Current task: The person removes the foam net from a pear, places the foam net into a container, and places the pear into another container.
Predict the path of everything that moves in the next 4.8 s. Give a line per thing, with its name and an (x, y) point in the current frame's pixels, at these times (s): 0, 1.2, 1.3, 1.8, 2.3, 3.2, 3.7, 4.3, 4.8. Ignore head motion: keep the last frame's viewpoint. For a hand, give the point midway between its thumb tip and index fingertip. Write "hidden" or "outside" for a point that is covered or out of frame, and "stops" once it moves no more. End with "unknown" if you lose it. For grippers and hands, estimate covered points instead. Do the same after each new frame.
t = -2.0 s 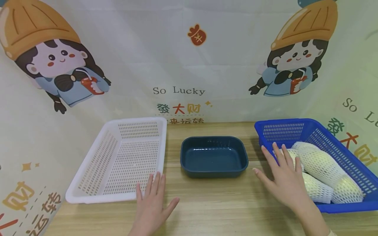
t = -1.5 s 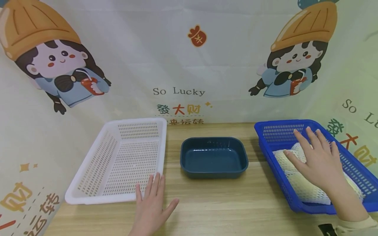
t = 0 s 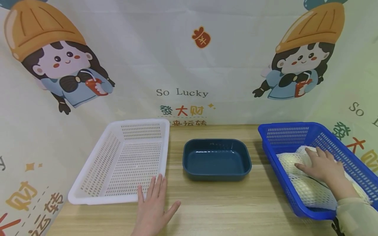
yellow pear: (324, 167) (321, 166) (321, 166) (323, 162) (314, 150) (231, 198) (223, 212) stops
white foam net: (325, 169) (322, 168) (323, 168) (324, 164) (314, 150) (231, 198) (223, 212) stops
right hand: (288, 154) (297, 160) (298, 160) (303, 155) (292, 142) (218, 194) (210, 208) (210, 210) (212, 207)

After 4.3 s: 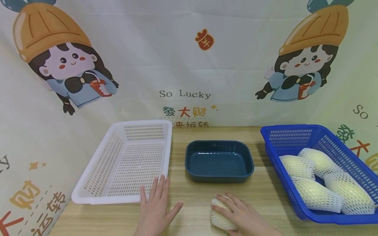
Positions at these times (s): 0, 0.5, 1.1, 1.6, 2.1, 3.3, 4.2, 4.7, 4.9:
yellow pear: (225, 214) (226, 212) (229, 207) (229, 205) (231, 205) (231, 205) (228, 206) stops
white foam net: (225, 214) (226, 212) (229, 207) stops
right hand: (212, 212) (214, 208) (221, 202) (225, 199) (228, 198) (227, 199) (228, 203) stops

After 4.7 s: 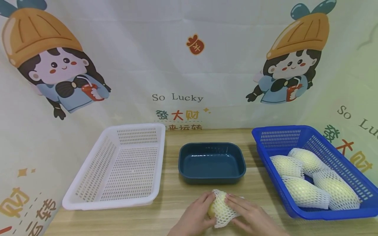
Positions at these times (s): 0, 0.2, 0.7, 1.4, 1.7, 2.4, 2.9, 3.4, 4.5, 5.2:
yellow pear: (220, 208) (220, 208) (221, 208) (220, 209) (219, 209) (217, 211) (217, 212) (214, 214) (173, 187) (146, 174)
white foam net: (224, 208) (225, 208) (225, 208) (226, 209) (225, 209) (228, 211) (231, 211) (235, 209) (236, 175) (232, 152)
left hand: (210, 199) (211, 199) (213, 199) (213, 200) (213, 202) (213, 203) (214, 204) (209, 205) (171, 181) (146, 168)
right hand: (220, 204) (220, 203) (223, 204) (224, 202) (225, 202) (230, 202) (231, 201) (236, 200) (236, 169) (229, 150)

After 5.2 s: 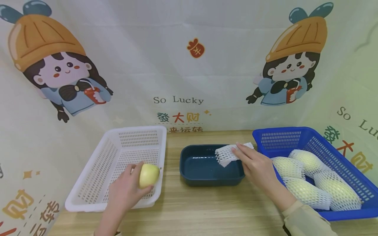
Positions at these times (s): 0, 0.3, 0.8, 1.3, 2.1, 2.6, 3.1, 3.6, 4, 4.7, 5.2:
yellow pear: (148, 176) (145, 177) (143, 181) (144, 184) (143, 186) (142, 186) (141, 185) (139, 186) (138, 186) stops
white foam net: (233, 153) (228, 149) (221, 150) (219, 154) (221, 163) (223, 166) stops
left hand: (147, 170) (144, 172) (143, 176) (143, 179) (143, 179) (143, 179) (141, 177) (140, 177) (143, 170) (155, 177) (156, 185)
right hand: (230, 151) (223, 148) (214, 147) (212, 149) (213, 159) (209, 166) (209, 164) (211, 159) (218, 154) (243, 154) (267, 162)

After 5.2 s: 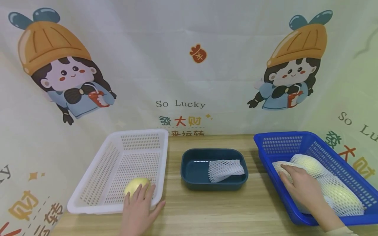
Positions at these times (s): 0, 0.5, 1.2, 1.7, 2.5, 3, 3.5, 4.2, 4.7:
yellow pear: (306, 199) (306, 199) (304, 195) (303, 194) (294, 170) (244, 188) (223, 211) (220, 218) (220, 218)
white foam net: (309, 201) (309, 201) (306, 196) (305, 196) (293, 170) (244, 187) (223, 211) (220, 218) (220, 218)
right hand: (268, 165) (279, 180) (283, 187) (285, 187) (278, 166) (237, 182) (215, 204) (212, 209) (212, 209)

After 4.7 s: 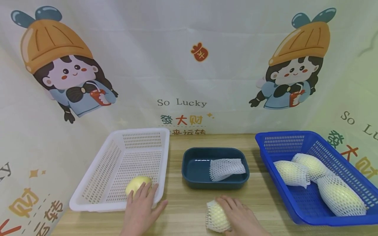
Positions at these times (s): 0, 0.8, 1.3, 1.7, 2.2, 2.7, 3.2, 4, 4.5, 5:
left hand: (160, 187) (200, 204) (209, 205) (210, 205) (212, 205) (212, 206) (213, 205) stops
right hand: (213, 208) (216, 205) (217, 205) (218, 207) (219, 208) (218, 208) (219, 209) (220, 209) (220, 206) (222, 208)

